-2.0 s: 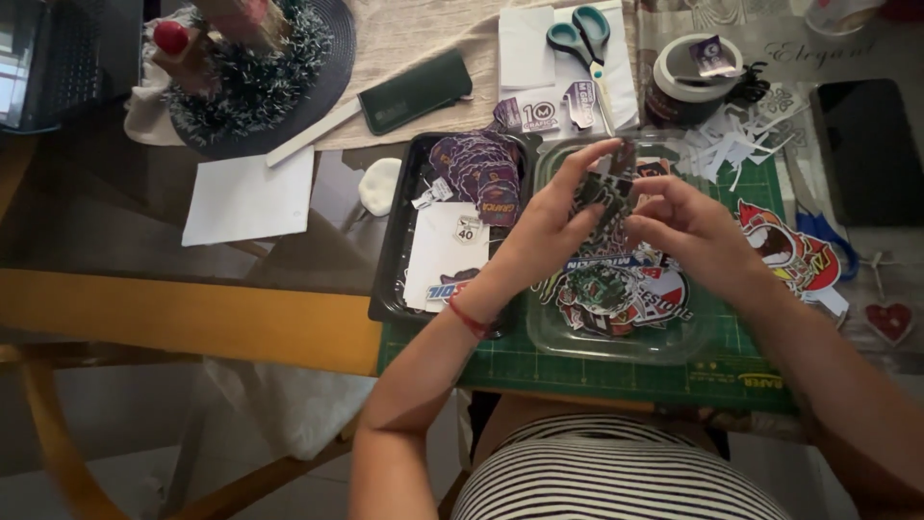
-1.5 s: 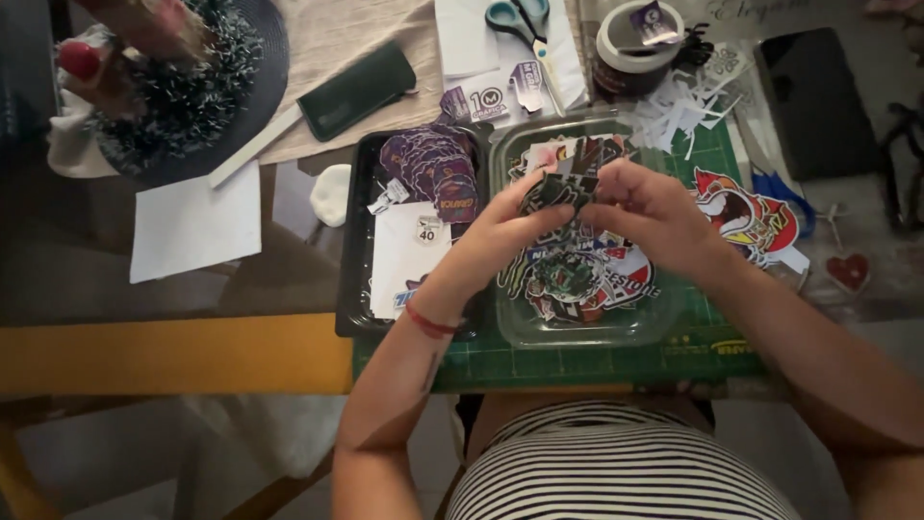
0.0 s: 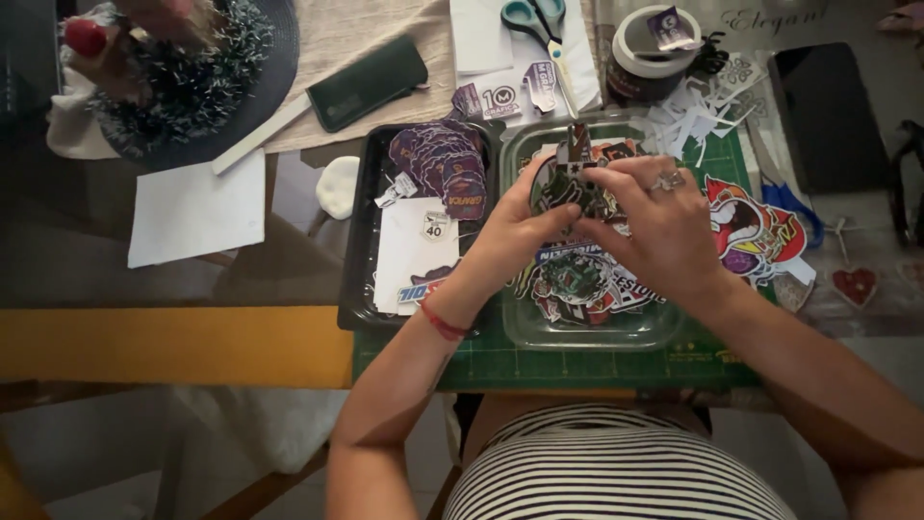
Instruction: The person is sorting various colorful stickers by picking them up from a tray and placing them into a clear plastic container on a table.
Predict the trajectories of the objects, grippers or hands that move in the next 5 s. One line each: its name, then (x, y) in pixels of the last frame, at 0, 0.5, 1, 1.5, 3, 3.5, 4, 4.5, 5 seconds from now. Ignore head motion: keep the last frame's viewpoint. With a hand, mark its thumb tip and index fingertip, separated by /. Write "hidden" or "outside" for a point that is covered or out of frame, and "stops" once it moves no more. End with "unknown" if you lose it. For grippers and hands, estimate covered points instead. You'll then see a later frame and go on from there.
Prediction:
bunch of assorted stickers: (567, 181) (566, 177) (553, 177) (529, 165) (545, 181) (544, 171) (539, 165) (537, 166) (561, 181)
black and green Fox sticker: (566, 188) (596, 197) (597, 180) (604, 202) (574, 269) stops
black and white DC logo sticker: hidden (574, 174) (560, 175) (538, 167) (588, 185) (599, 182) (735, 215) hidden hidden
long green sticker: hidden hidden hidden hidden (556, 162) (554, 157) (557, 157) (545, 155) (569, 178)
left hand: (573, 204)/(573, 151) (572, 189)/(572, 152) (560, 183)/(560, 151) (539, 174)/(538, 132) (554, 191)/(557, 156) (548, 185)/(557, 152) (549, 182)/(562, 149) (543, 181)/(551, 145) (572, 203)/(576, 168)
right hand: (579, 221)/(591, 173) (585, 216)/(602, 187) (609, 200)/(606, 195) (621, 214)/(607, 214) (617, 185)/(613, 188) (635, 175)/(621, 177) (755, 177)/(737, 198) (638, 188)/(637, 182) (630, 176)/(626, 164)

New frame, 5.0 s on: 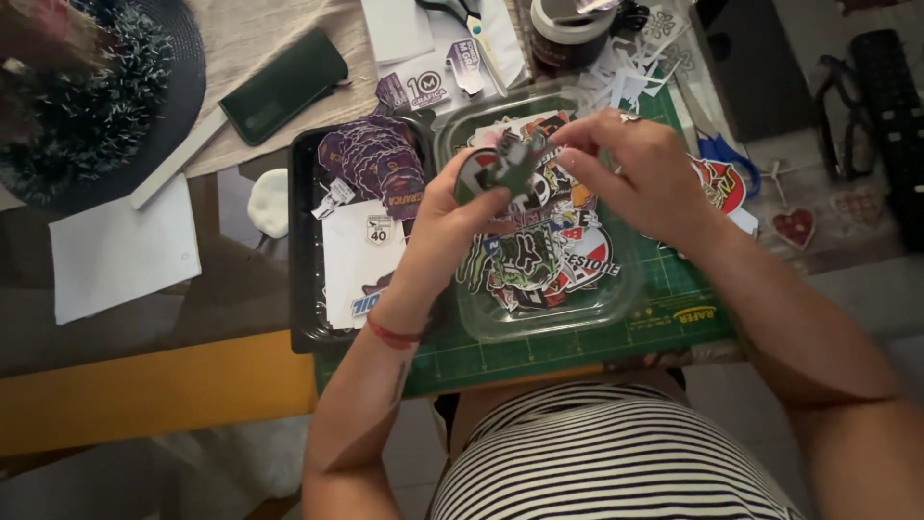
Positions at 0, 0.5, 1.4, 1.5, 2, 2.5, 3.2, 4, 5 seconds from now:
bunch of assorted stickers: (495, 170) (495, 181) (492, 175) (501, 175) (503, 185) (503, 188) (492, 182) (484, 175) (494, 178)
long green sticker: (501, 168) (542, 167) (567, 242) stops
black and white DC logo sticker: hidden hidden (504, 168) (517, 177) (533, 180) (537, 167) (535, 163) (583, 133) (543, 224)
green, white and red AGV sticker: hidden (492, 181) (474, 170) (478, 172) (496, 182) (497, 184) (488, 179) (481, 172) (493, 175)
left hand: (510, 191)/(508, 154) (518, 198)/(517, 154) (487, 168)/(490, 143) (499, 175)/(504, 147) (522, 195)/(519, 151) (530, 214)/(517, 148) (521, 203)/(507, 140) (510, 192)/(496, 137) (515, 198)/(504, 138)
right hand: (563, 155)/(559, 142) (567, 143)/(565, 154) (579, 161)/(572, 160) (571, 150)/(566, 152) (548, 166)/(546, 169) (559, 152)/(548, 140) (560, 150)/(553, 144) (608, 115)/(598, 109) (533, 187)/(533, 186)

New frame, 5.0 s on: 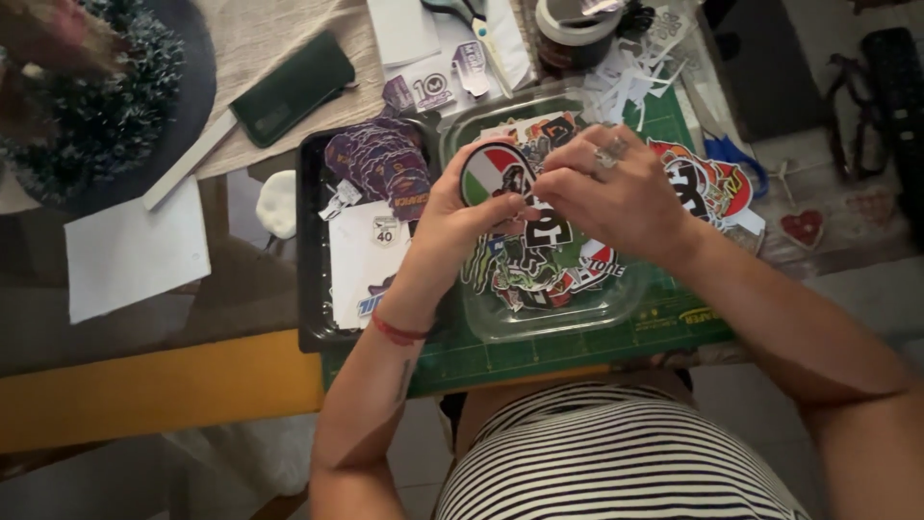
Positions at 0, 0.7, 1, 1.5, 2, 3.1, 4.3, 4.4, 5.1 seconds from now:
bunch of assorted stickers: (500, 179) (498, 172) (502, 175) (503, 175) (510, 176) (504, 172) (503, 173) (508, 176) (529, 201)
green, white and red AGV sticker: (498, 176) (496, 171) (493, 179) (492, 181) (497, 184) (496, 173) (498, 173) (508, 174) (533, 196)
left hand: (521, 199)/(509, 139) (519, 192)/(502, 137) (520, 191)/(503, 132) (521, 190)/(503, 130) (525, 190)/(510, 135) (524, 188)/(514, 147) (519, 185)/(515, 147) (519, 187)/(519, 148) (535, 222)/(543, 158)
right hand: (539, 188)/(538, 187) (540, 196)/(532, 182) (534, 195)/(525, 187) (533, 193)/(533, 186) (541, 188)/(554, 190) (556, 177)/(552, 174) (688, 41)/(698, 41) (710, 23)/(717, 23) (558, 177)/(550, 154)

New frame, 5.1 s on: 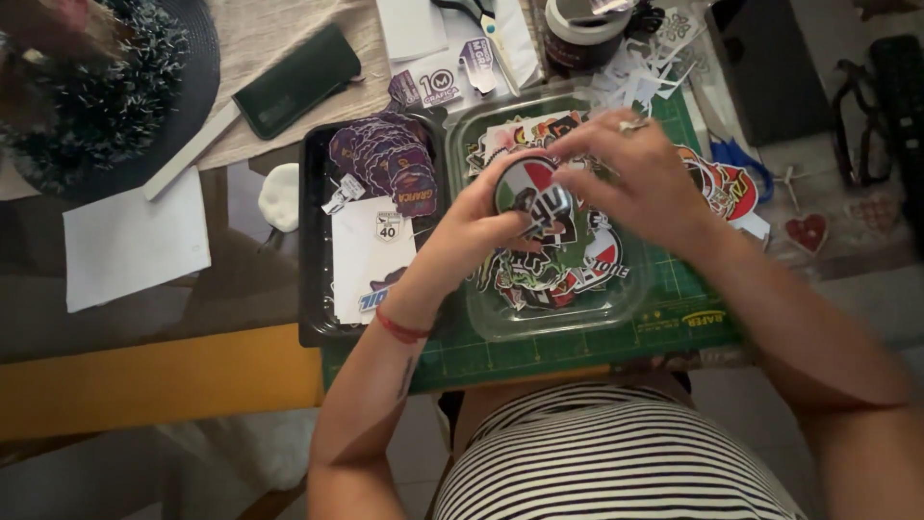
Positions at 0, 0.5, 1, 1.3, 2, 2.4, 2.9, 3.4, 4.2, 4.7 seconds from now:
bunch of assorted stickers: (528, 199) (511, 197) (497, 181) (519, 208) (524, 219) (525, 217) (524, 209) (523, 202) (532, 250) (527, 249)
green, white and red AGV sticker: (533, 192) (560, 156) (570, 187) (565, 191) (557, 218) stops
left hand: (534, 220)/(543, 156) (512, 207)/(530, 149) (488, 171)/(508, 138) (516, 192)/(541, 171) (523, 208)/(554, 204) (526, 203)/(551, 205) (530, 194)/(541, 177) (517, 183)/(535, 179) (551, 207)/(538, 215) (408, 179)/(423, 153)
right hand: (557, 175)/(551, 153) (591, 147)/(593, 146) (589, 163)/(586, 157) (582, 160)/(578, 161) (668, 78)/(661, 87) (712, 45)/(689, 31) (715, 54)/(682, 33) (700, 65)/(676, 27) (703, 65)/(676, 30) (694, 38)/(698, 87)

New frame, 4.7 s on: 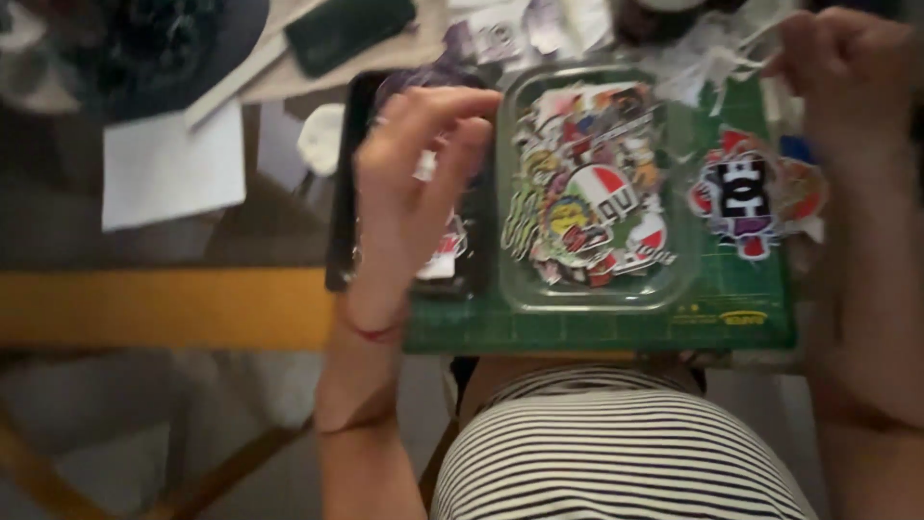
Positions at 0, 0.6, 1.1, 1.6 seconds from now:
red and blue lettered logo stickers: (449, 243) (430, 246) (433, 246) (586, 141)
left hand: (479, 127)/(494, 103) (426, 259)/(410, 228) (428, 247)/(407, 235) (559, 162)/(554, 158)
right hand: (790, 18)/(784, 74) (721, 64)/(710, 58) (709, 75)/(700, 72) (657, 125)/(635, 121)

